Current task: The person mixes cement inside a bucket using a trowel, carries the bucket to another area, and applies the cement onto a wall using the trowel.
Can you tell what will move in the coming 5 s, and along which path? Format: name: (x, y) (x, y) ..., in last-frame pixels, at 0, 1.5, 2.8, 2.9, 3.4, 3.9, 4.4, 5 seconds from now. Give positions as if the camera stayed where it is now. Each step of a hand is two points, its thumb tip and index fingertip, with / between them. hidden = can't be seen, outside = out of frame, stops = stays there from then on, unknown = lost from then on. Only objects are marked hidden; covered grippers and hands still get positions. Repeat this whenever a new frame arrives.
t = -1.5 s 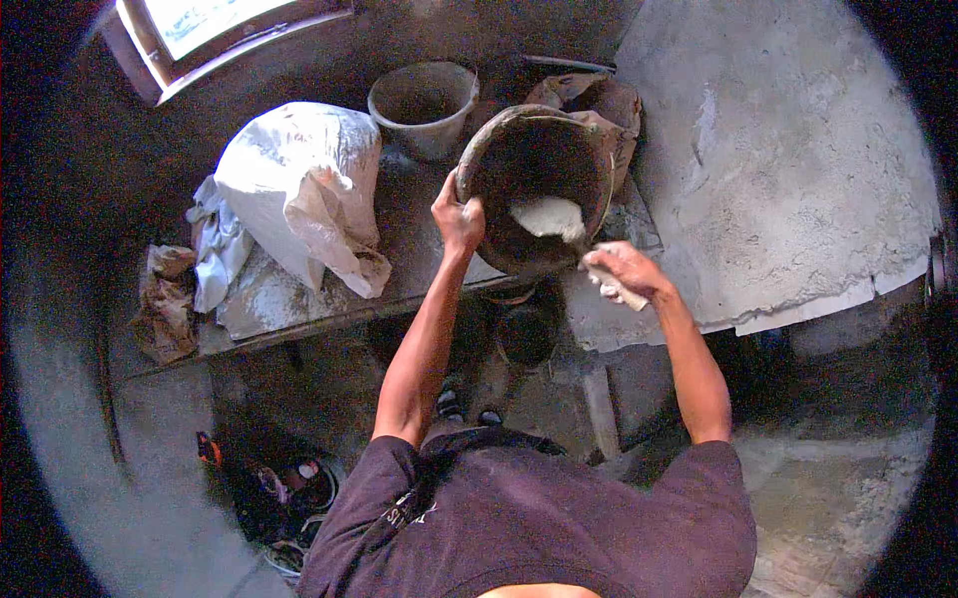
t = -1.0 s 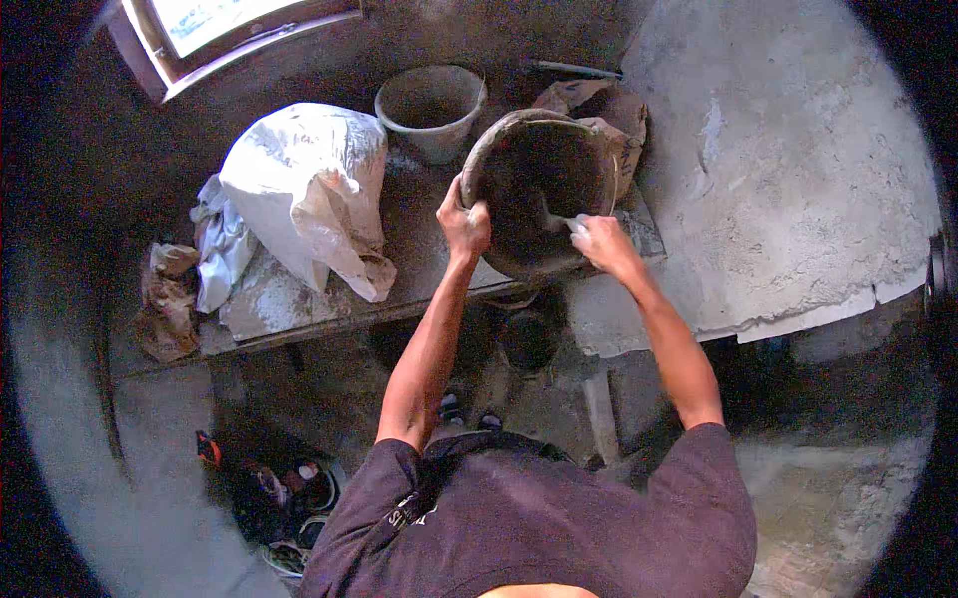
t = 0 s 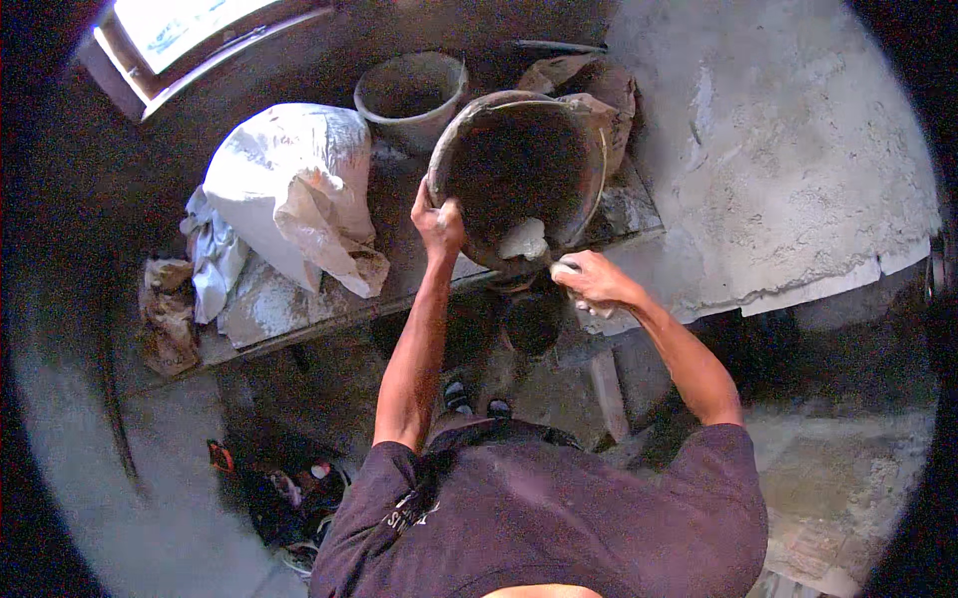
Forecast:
cement-crusted bucket with wire handle: (516, 179) (487, 156) (492, 158) (496, 160) (521, 169) (508, 165) (492, 169) (489, 171)
pointed trowel with wooden handle: (545, 257) (560, 207) (621, 237) (621, 238) (567, 238) (542, 178) (563, 115) (534, 170)
left hand: (449, 199)/(445, 173) (444, 187)/(431, 170) (446, 186)/(434, 165) (449, 185)/(437, 162) (471, 194)/(459, 162) (457, 189)/(449, 166) (446, 193)/(433, 175) (443, 193)/(427, 176)
right hand: (555, 276)/(568, 284) (591, 237)/(601, 215) (639, 250)/(637, 263) (639, 252)/(637, 268) (581, 239)/(568, 268) (562, 188)/(573, 176) (609, 129)/(601, 107) (573, 176)/(568, 151)

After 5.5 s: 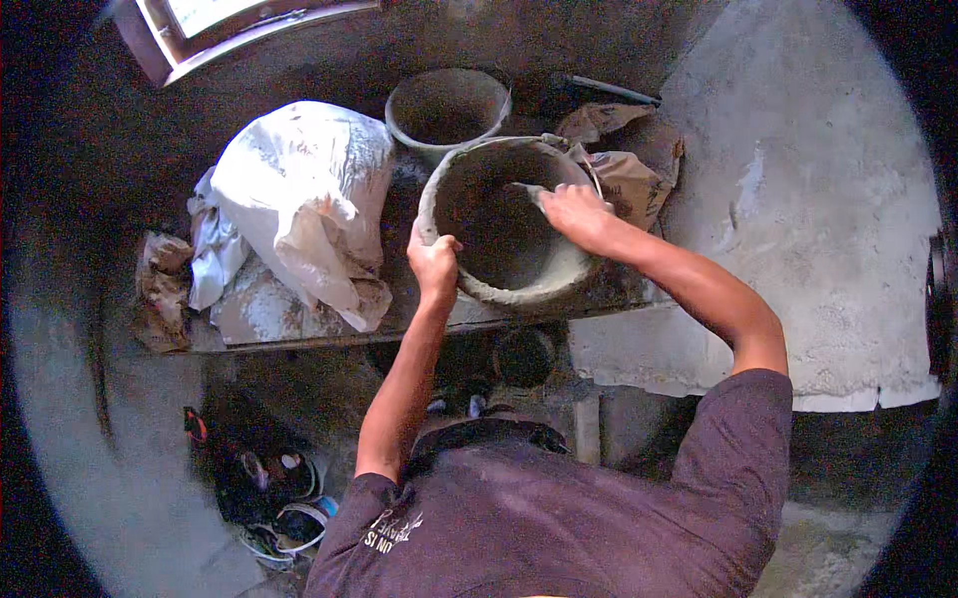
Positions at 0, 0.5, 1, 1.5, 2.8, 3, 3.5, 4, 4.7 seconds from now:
pointed trowel with wooden handle: (536, 194) (523, 241) (528, 192) (540, 243) (529, 229) (528, 196) (534, 216) (532, 197) (532, 200)
right hand: (554, 209)/(555, 202) (545, 251)/(550, 253) (542, 208)/(547, 212) (559, 245)/(566, 249) (543, 223)/(547, 224) (546, 209)/(551, 213) stops

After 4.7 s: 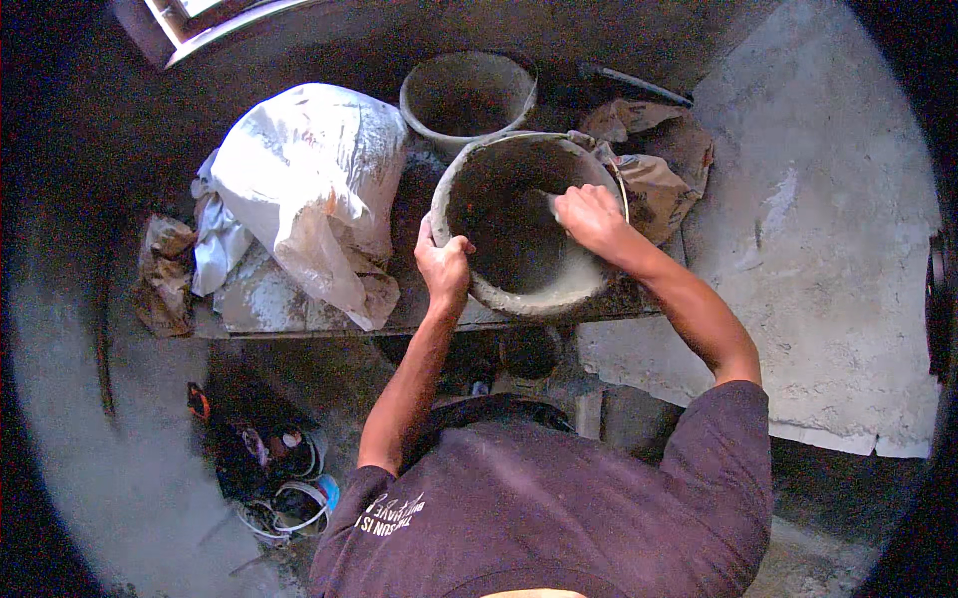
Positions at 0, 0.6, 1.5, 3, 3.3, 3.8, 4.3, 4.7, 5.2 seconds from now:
pointed trowel with wooden handle: (552, 202) (554, 197) (553, 247) (550, 250) (537, 214) (522, 227) (560, 200) (554, 217) (558, 244)
right hand: (566, 213)/(567, 212) (568, 211)/(570, 214) (567, 236)/(567, 237) (570, 238)/(574, 238) (555, 221)/(555, 217) (539, 239)/(544, 240) (561, 204)/(567, 207) (567, 225)/(569, 227) (574, 235)/(577, 238)

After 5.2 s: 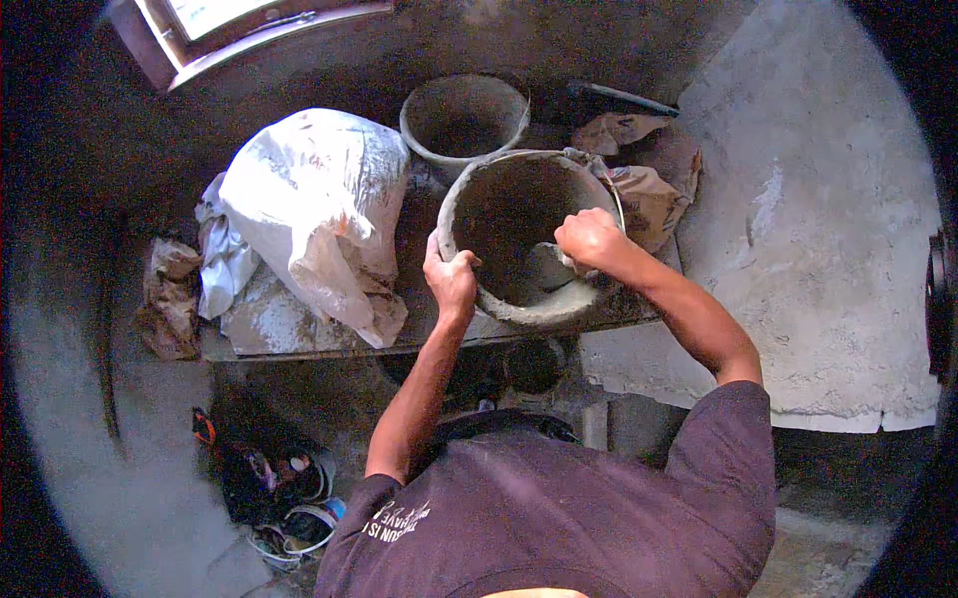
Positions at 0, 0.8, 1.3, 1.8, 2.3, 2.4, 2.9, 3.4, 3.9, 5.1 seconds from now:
cement-crusted bucket with wire handle: (530, 238) (530, 238) (530, 238) (530, 237) (526, 238) (525, 238) (526, 243) (528, 243) (527, 251) (548, 445)
pointed trowel with wooden handle: (558, 257) (545, 213) (557, 245) (550, 248) (559, 232) (562, 237) (580, 231) (578, 224) (580, 232) (590, 458)
left hand: (470, 255)/(453, 228) (469, 253)/(456, 228) (469, 255)/(455, 228) (468, 254)/(454, 227) (464, 256)/(452, 227) (464, 256)/(451, 226) (476, 274)/(448, 256) (467, 238)/(467, 222) (450, 251)/(453, 245) (491, 425)/(511, 401)
right hand: (572, 248)/(575, 250) (555, 228)/(557, 228) (570, 235)/(571, 236) (564, 250)/(570, 254) (573, 239)/(580, 239) (583, 254)/(590, 243) (604, 256)/(619, 234) (601, 242)/(608, 240) (600, 260)/(611, 248) (584, 494)/(621, 466)

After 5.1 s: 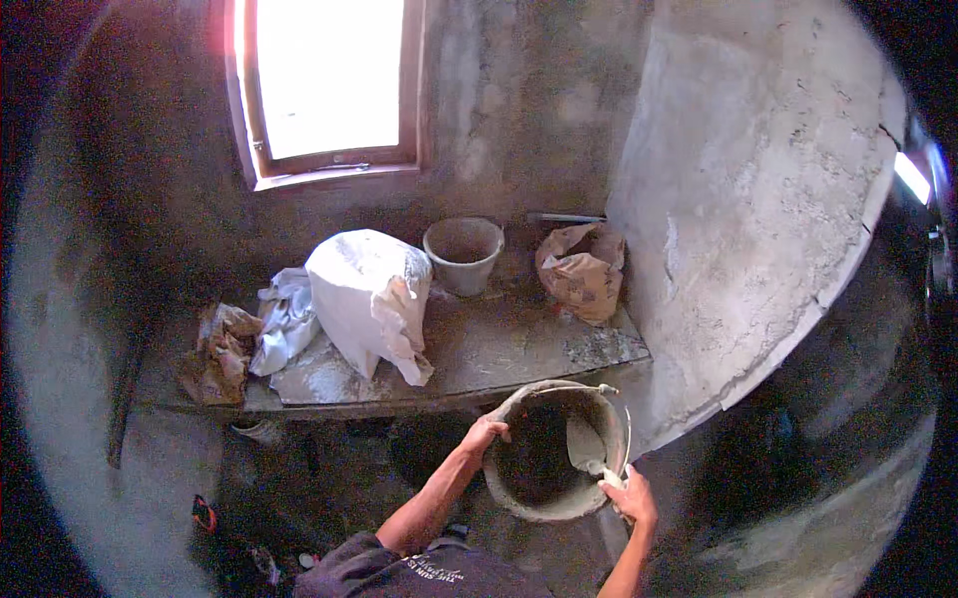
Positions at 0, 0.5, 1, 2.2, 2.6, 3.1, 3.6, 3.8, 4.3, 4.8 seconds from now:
cement-crusted bucket with wire handle: (555, 450) (591, 538) (580, 589) outside outside hidden hidden hidden hidden hidden
pointed trowel with wooden handle: (594, 460) (628, 548) outside hidden hidden hidden hidden hidden hidden hidden
left hand: (506, 434)/(518, 418) (537, 518)/(550, 502) (531, 564)/(548, 548) outside outside outside unknown
right hand: (598, 487)/(625, 467) (628, 579)/(652, 553) outside unknown

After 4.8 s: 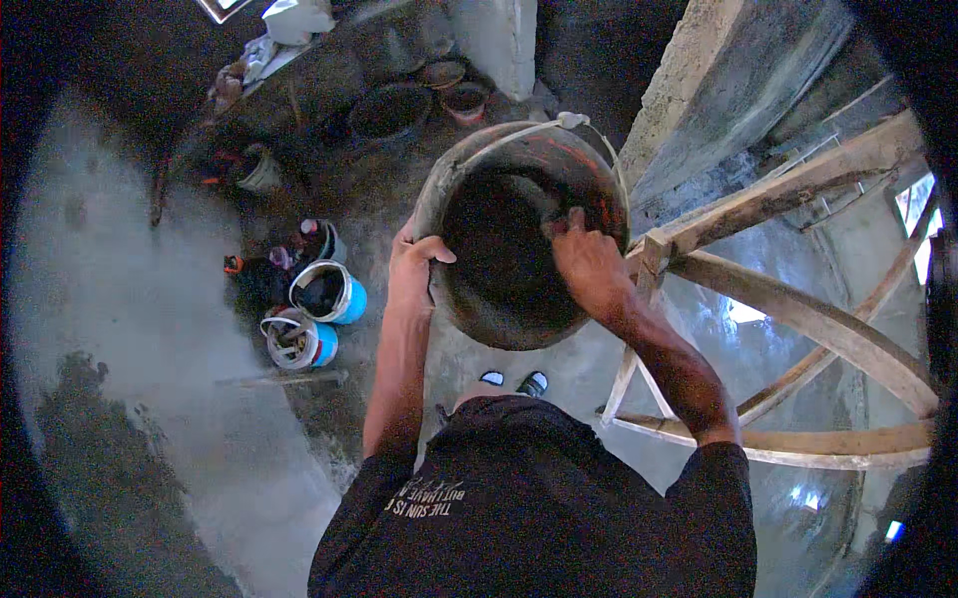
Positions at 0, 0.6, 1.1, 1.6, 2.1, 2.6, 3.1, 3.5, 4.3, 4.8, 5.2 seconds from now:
cement-crusted bucket with wire handle: (521, 236) (493, 231) (514, 263) (555, 345) (627, 477) (683, 507) (712, 525) (723, 554) (786, 527) (821, 479) (846, 460)
pointed trowel with wooden handle: (549, 217) (548, 214) (533, 275) (613, 337) (635, 497) (680, 526) (738, 508) (725, 555) (793, 538) (825, 498) (847, 477)
left hand: (447, 254)/(452, 209) (423, 243)/(433, 199) (447, 255)/(463, 215) (479, 329)/(493, 295) (562, 464)/(579, 437) (639, 490)/(648, 474) (691, 505)/(701, 489) (702, 546)/(715, 531) (777, 508)/(780, 497) (812, 454)/(816, 445) (845, 436)/(846, 427)
right hand: (565, 250)/(568, 232) (565, 239)/(570, 237) (538, 308)/(545, 301) (620, 367)/(621, 369) (635, 510)/(641, 504) (688, 539)/(691, 533) (737, 521)/(736, 516) (723, 565)/(731, 557) (800, 541)/(802, 535) (831, 500)/(830, 497) (852, 479)/(850, 476)

